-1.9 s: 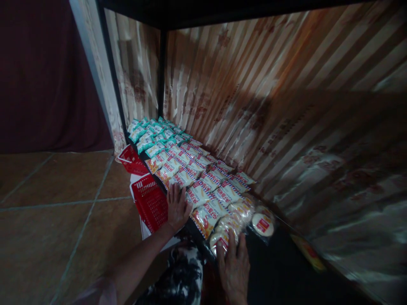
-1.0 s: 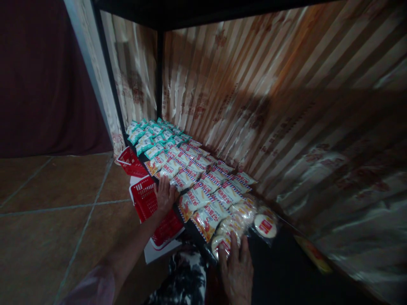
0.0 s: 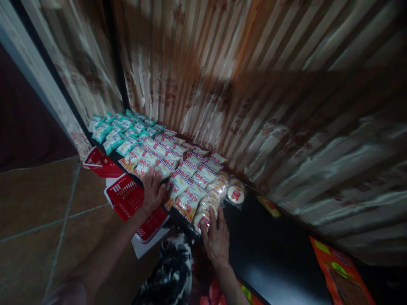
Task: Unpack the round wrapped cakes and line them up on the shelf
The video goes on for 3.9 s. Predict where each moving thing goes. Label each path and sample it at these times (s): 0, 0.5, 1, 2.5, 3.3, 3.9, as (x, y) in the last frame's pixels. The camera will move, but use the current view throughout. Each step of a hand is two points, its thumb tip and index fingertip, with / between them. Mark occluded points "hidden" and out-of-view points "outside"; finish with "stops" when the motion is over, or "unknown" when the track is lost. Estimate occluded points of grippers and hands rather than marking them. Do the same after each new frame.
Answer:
left hand: (161, 185)/(159, 170) (182, 199)/(187, 187) (170, 186)/(166, 174) (172, 187)/(170, 176) stops
right hand: (204, 222)/(210, 209) (204, 223)/(211, 209) (203, 223)/(210, 209) (186, 176)/(187, 170) (189, 166)/(191, 161) (205, 173)/(206, 167)

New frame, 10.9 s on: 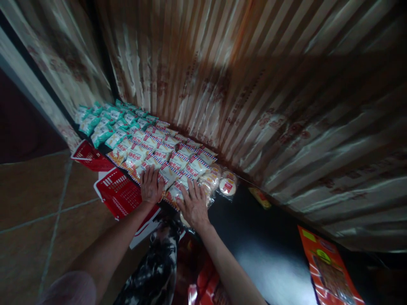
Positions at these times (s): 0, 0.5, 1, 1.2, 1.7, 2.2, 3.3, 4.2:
left hand: (161, 179)/(159, 169) (161, 179)/(159, 169) (161, 178)/(159, 168) (161, 178)/(160, 168) (161, 178)/(160, 168) (160, 179)/(158, 167) (147, 173)/(143, 162) (147, 173)/(143, 162)
right hand: (179, 199)/(180, 185) (183, 182)/(186, 171) (176, 181)/(179, 170) (177, 181)/(178, 168) (173, 180)/(172, 169) (169, 182)/(167, 172) (158, 184)/(152, 174) (158, 188)/(152, 177)

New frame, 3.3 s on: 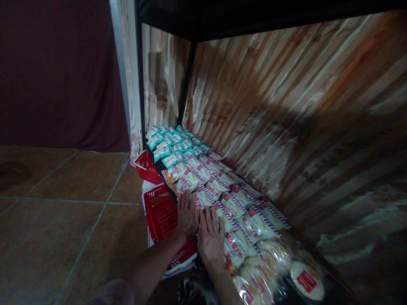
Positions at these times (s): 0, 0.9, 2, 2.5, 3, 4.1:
left hand: (195, 208)/(195, 195) (194, 208)/(195, 195) (176, 184)/(173, 173) (173, 179)/(172, 171) (175, 181)/(175, 172) (162, 164)/(162, 165)
right hand: (204, 227)/(200, 211) (204, 232)/(200, 216) (202, 232)/(197, 217) (200, 231)/(198, 217) (201, 231)/(194, 214) (202, 234)/(193, 215)

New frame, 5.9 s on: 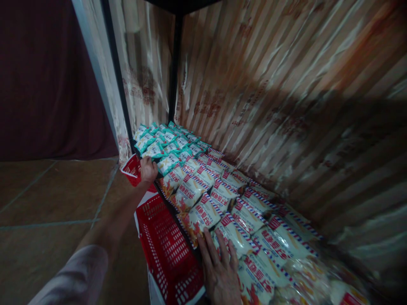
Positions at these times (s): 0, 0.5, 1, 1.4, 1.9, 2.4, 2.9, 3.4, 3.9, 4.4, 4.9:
left hand: (153, 163)/(154, 159) (159, 159)/(160, 159) (155, 163)/(153, 158) (155, 162)/(154, 157) (155, 160)/(151, 157) (156, 164)/(154, 162) (160, 176)/(162, 173) (194, 248)/(198, 229) (214, 266)/(216, 241) (230, 295)/(235, 266) outside
right hand: (204, 256)/(200, 237) (203, 258)/(199, 236) (203, 258)/(199, 236) (203, 258)/(199, 237) (202, 257)/(199, 236) (203, 257)/(199, 236) (203, 257)/(198, 235) (204, 255)/(200, 234) outside/(260, 302) outside outside

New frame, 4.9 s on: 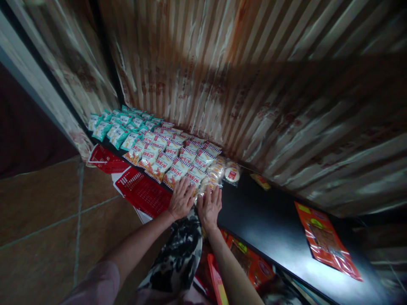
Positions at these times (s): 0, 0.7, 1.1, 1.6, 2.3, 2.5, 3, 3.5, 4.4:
left hand: (193, 198)/(196, 185) (198, 197)/(200, 185) (198, 197)/(200, 184) (178, 183)/(177, 171) (164, 173)/(161, 163) (165, 173)/(162, 163) (154, 164)/(152, 156) (139, 153)/(135, 150) (142, 154)/(139, 148)

